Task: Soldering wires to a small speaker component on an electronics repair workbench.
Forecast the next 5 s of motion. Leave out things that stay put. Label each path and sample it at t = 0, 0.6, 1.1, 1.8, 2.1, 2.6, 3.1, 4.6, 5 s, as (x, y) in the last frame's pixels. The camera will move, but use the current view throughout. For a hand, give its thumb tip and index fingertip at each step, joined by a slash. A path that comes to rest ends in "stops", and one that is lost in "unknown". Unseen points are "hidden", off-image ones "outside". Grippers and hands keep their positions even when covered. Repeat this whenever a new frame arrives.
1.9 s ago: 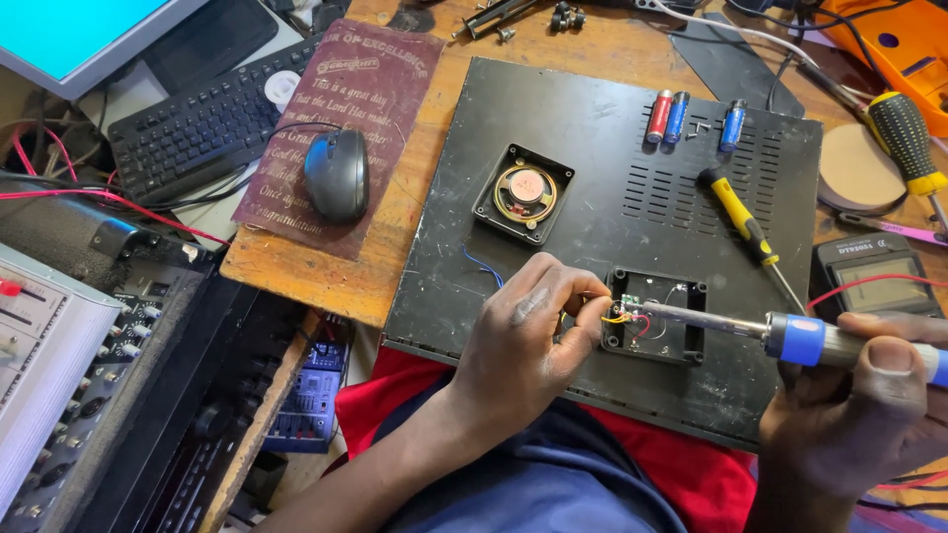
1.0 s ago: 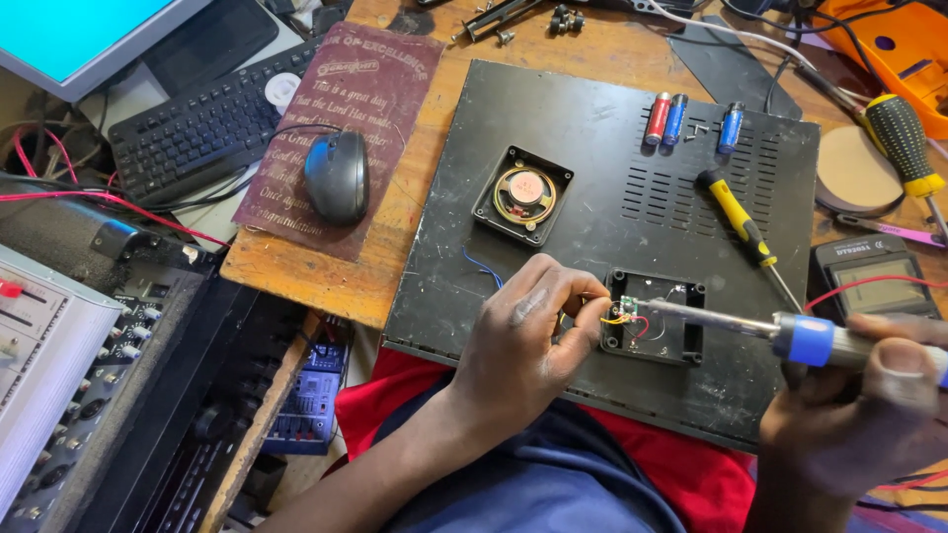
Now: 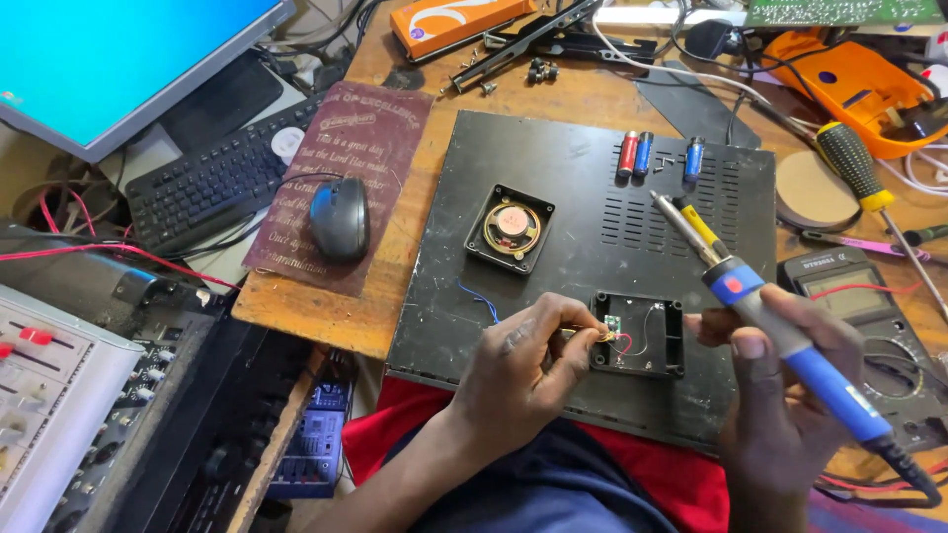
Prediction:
blue and grey soldering iron: (742, 293) (780, 294) (787, 307) (755, 318) (754, 321) (758, 317) (765, 314) (842, 483) (820, 484)
thin bare wire: hidden (554, 298) (594, 327) (653, 370) (652, 374) (652, 373) (663, 377) hidden hidden
left hand: (593, 336)/(592, 334) (575, 308)/(574, 303) (596, 320)/(592, 331) (656, 376)/(645, 384) (662, 388)/(650, 390) (655, 384)/(646, 387) (645, 382)/(640, 388) (680, 386)/(651, 417) (664, 388)/(639, 417)
right hand: (748, 334)/(777, 303) (785, 343)/(820, 307) (812, 347)/(825, 307) (677, 391)/(783, 356) (683, 389)/(786, 362) (685, 385)/(793, 350) (710, 396)/(803, 344) (870, 498)/outside (871, 499)/(857, 503)

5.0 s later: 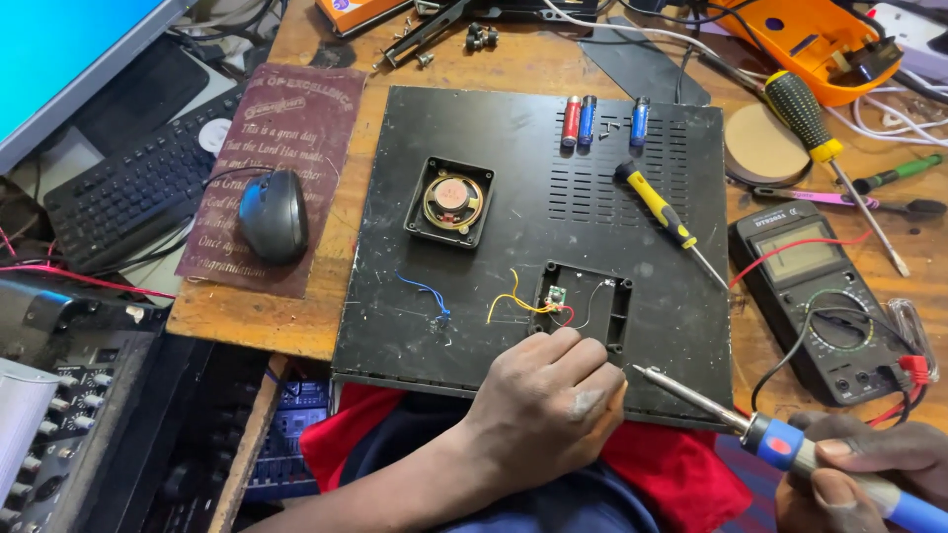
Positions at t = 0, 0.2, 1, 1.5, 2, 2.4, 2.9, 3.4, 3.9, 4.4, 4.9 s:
right hand: (829, 454)/(816, 460) (816, 465)/(820, 454) (807, 455)/(822, 453) (822, 464)/(823, 447) (821, 454)/(821, 447) (817, 450)/(821, 456) (820, 450)/(825, 454) (824, 458)/(828, 443) (831, 460)/(827, 439) (829, 455)/(830, 441) (821, 454)/(827, 449)

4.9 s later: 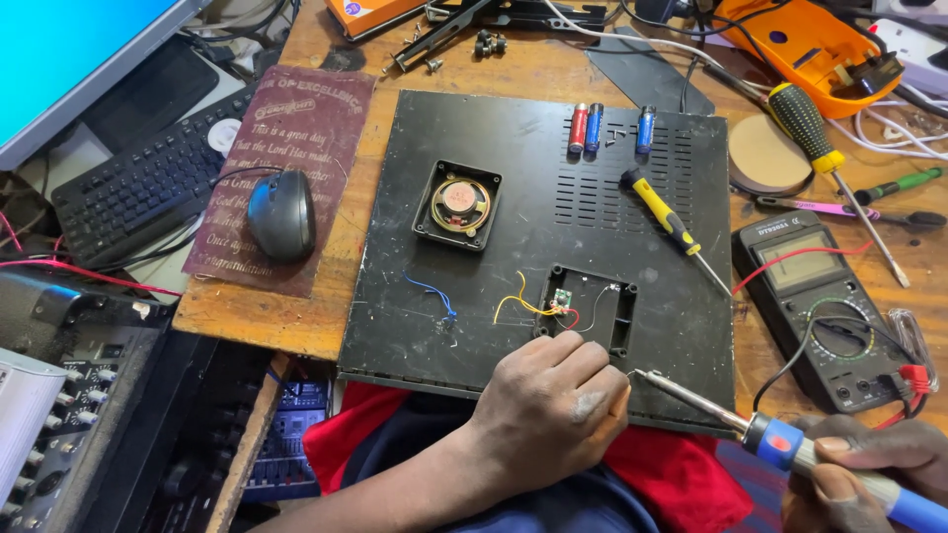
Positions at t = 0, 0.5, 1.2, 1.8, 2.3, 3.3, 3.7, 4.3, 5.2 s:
blue and grey soldering iron: (779, 443) (774, 442) (798, 376) (825, 352) (755, 319) (791, 326) (749, 332) (705, 316) (722, 400)
black plastic case with small circuit board and wires: (590, 308) (590, 308) (589, 296) (587, 231) (580, 242) stops
thin bare wire: (630, 372) (629, 373) hidden hidden (624, 407) (639, 363) (637, 359) (633, 354) (586, 330)
left hand: (614, 374)/(594, 406) (615, 376)/(595, 405) (620, 355)/(608, 375) (624, 287)/(629, 290) (584, 311)/(593, 319) (566, 300)/(573, 307) (529, 273)/(534, 281) (622, 360)/(621, 359) (545, 332)/(537, 353)
right hand: (825, 459)/(831, 455) (821, 457)/(833, 460) (851, 410)/(852, 388) (873, 393)/(864, 355) (667, 415)/(771, 331) (691, 376)/(805, 347) (672, 385)/(761, 353) (638, 374)/(705, 328) (765, 425)/(757, 408)

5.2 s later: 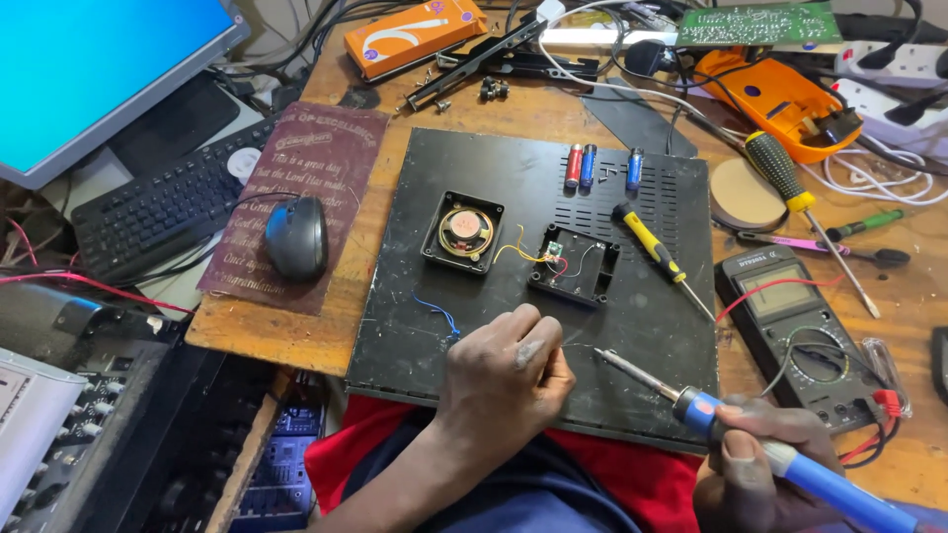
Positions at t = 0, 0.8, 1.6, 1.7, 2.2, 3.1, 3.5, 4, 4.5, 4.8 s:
blue and grey soldering iron: (705, 415) (697, 401) (691, 393) (699, 395) (692, 399) (695, 399) (692, 397) (692, 402) stops
right hand: (744, 437)/(738, 422) (733, 416)/(726, 407) (726, 401)/(717, 394) (737, 409)/(727, 398) (725, 411)/(718, 401) (731, 410)/(723, 401) (726, 409)/(720, 399) (728, 416)/(720, 406) (738, 422)/(729, 418) (735, 420)/(724, 413)

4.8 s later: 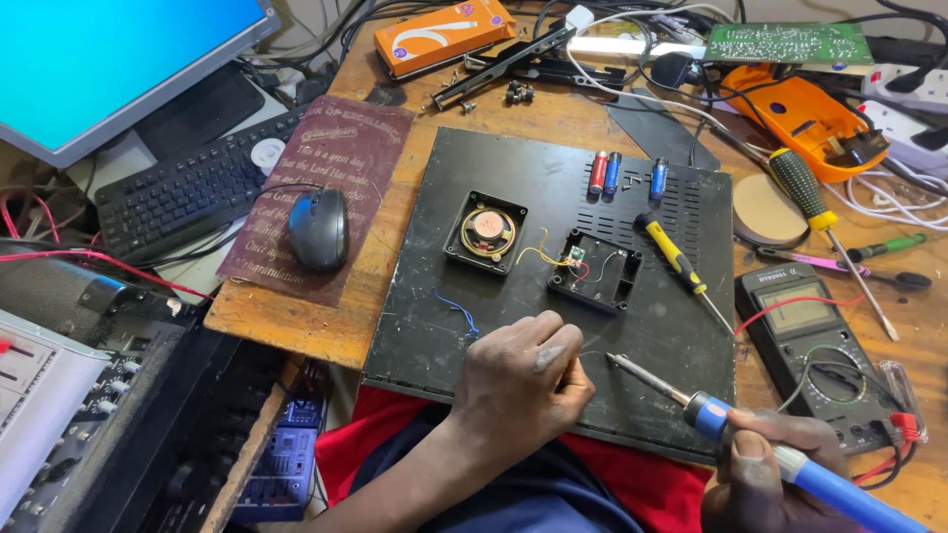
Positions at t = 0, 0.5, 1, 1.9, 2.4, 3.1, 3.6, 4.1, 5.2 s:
blue and grey soldering iron: (713, 419) (715, 415) (721, 415) (722, 416) (721, 415) (714, 404) (695, 376) (815, 372) (680, 297)
right hand: (754, 433)/(742, 425) (752, 432)/(742, 421) (762, 430)/(756, 422) (761, 433)/(759, 425) (759, 432)/(758, 423) (748, 416)/(739, 407) (720, 366)/(708, 362) (862, 394)/(851, 382) (620, 373)/(688, 315)

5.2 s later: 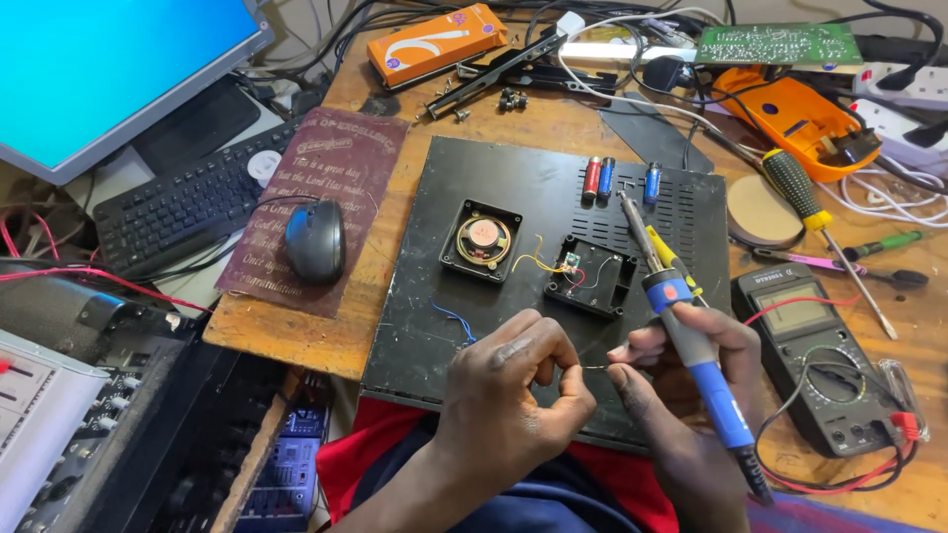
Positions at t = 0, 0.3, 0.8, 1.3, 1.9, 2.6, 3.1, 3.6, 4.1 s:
blue and grey soldering iron: (673, 301) (683, 306) (652, 304) (683, 310) (684, 297) (674, 288) stops
thin bare wire: (594, 367) (599, 367) (615, 363) (555, 270) (561, 261) stops
left hand: (572, 370)/(557, 380) (609, 391)/(600, 349) (599, 369)/(608, 355) (541, 286)/(539, 286) (546, 259)/(548, 264) (539, 255)/(550, 254) (534, 256)/(548, 257) (524, 260)/(546, 261) (527, 260)/(547, 258)
right hand: (616, 378)/(681, 318) (626, 378)/(698, 324) (620, 383)/(676, 313) (718, 346)/(716, 307) (728, 302)/(712, 288) (707, 287)/(696, 277) stops

